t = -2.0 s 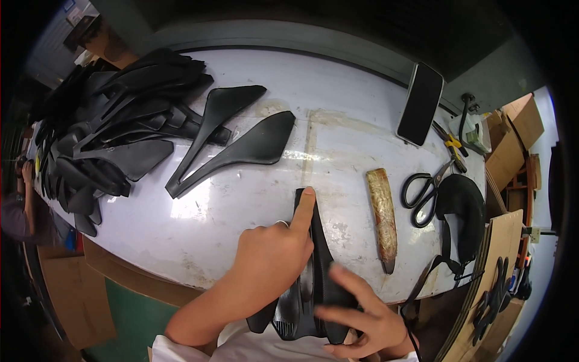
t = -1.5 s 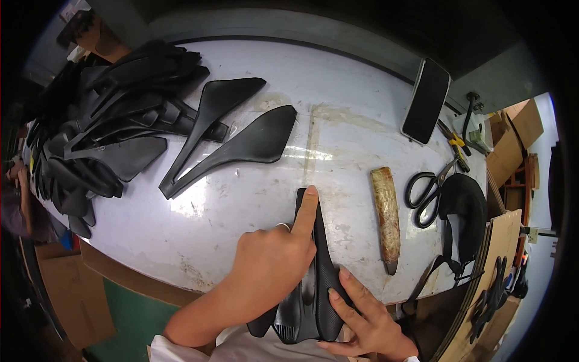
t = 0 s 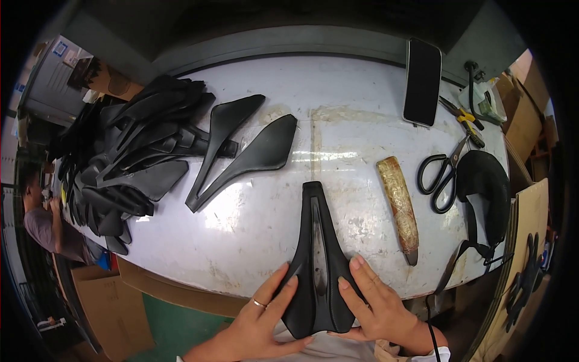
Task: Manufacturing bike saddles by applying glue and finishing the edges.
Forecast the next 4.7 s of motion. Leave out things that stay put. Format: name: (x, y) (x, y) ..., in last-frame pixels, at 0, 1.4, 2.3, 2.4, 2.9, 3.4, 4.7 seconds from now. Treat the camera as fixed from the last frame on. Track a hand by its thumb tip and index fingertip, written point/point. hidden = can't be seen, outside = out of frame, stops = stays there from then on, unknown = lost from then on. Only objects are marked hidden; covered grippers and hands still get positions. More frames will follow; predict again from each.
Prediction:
black bike saddle: (318, 271) (297, 317) (311, 331) (324, 334) (331, 337) (340, 334) (324, 329)
left hand: (315, 340)/(298, 280) (274, 303)/(289, 296) (304, 342)/(305, 339) (312, 348)/(313, 345) (318, 359)/(317, 354) (313, 360)/(314, 352) (326, 325)/(327, 291)
right hand: (330, 328)/(343, 282) outside/(331, 342) outside/(348, 325) (355, 311)/(333, 303) (339, 337)/(331, 332) outside/(345, 358) (339, 304)/(342, 294)

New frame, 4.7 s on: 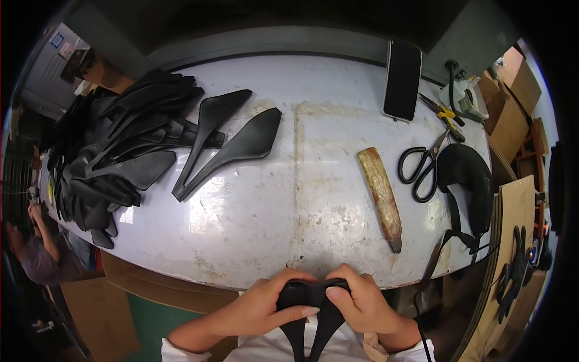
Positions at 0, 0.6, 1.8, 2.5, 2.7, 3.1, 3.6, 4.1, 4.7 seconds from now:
black bike saddle: (311, 319) (311, 321) (311, 316) (311, 314) (314, 314) (315, 309) (308, 311) (297, 304) (331, 284)
tape-wrapped scraper tool: (381, 198) (381, 198) (348, 315) (345, 310) (344, 305) (340, 311) (376, 324) (411, 332) (385, 344)
left hand: (313, 314)/(312, 279) (314, 299)/(293, 287) (332, 293)/(333, 283) (327, 297)/(331, 286) (325, 297)/(331, 286) (317, 299)/(327, 285) (311, 302)/(319, 289) (271, 292)/(275, 278) (312, 312)/(315, 289)
right hand: (326, 292)/(328, 282) (322, 295)/(325, 286) outside/(341, 352) outside/(345, 354) (354, 359)/(355, 348) outside/(345, 352) (374, 347)/(361, 336) (387, 347)/(385, 326) outside

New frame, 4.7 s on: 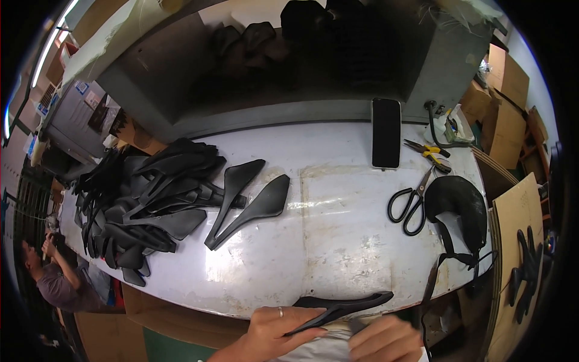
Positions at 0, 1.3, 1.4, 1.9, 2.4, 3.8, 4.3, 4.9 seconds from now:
black bike saddle: (335, 308) (315, 308) (309, 310) (313, 305) (309, 304) (309, 300) (308, 299) (291, 308)
tape-wrapped scraper tool: (373, 342) (353, 353) (340, 346) (314, 350) (309, 346) (330, 325) (343, 328) (379, 335)
left hand: (321, 331)/(322, 312) (307, 331)/(293, 325) (298, 335)/(286, 324) (299, 339)/(309, 312) (297, 340)/(309, 313) (307, 315)/(279, 305) (304, 307)/(288, 297) (339, 309)/(311, 311)
right hand: outside outside outside outside outside (313, 352)/(316, 348) (332, 354)/(334, 350) (360, 352)/(363, 338)

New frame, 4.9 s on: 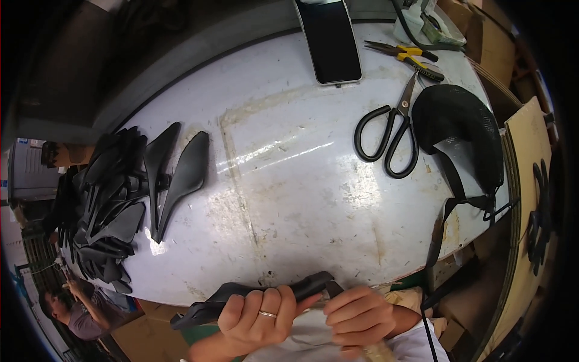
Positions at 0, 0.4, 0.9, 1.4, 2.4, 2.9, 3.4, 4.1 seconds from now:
black bike saddle: (249, 299) (240, 313) (236, 323) (247, 320) (246, 321) (258, 291) (312, 309) (316, 309)
tape-wrapped scraper tool: (364, 330) (358, 332) outside (354, 346) (327, 358) (386, 313) hidden hidden
left hand: (312, 293)/(276, 299) (285, 326)/(254, 321) (256, 337)/(219, 329) (259, 340)/(222, 330) (251, 332)/(222, 328) (192, 286)/(187, 261) (303, 300)/(298, 280) (307, 313)/(310, 291)
right hand: (340, 350)/(340, 338) (291, 336)/(283, 314) (255, 348)/(280, 325) (297, 334)/(317, 302) (298, 348)/(326, 338) (349, 315)/(348, 297) outside outside

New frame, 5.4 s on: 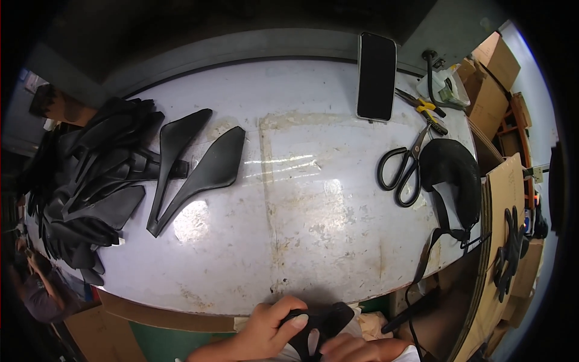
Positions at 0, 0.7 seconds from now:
black bike saddle: (317, 329) (333, 323)
left hand: (304, 317)/(303, 307) (330, 326)/(313, 317)

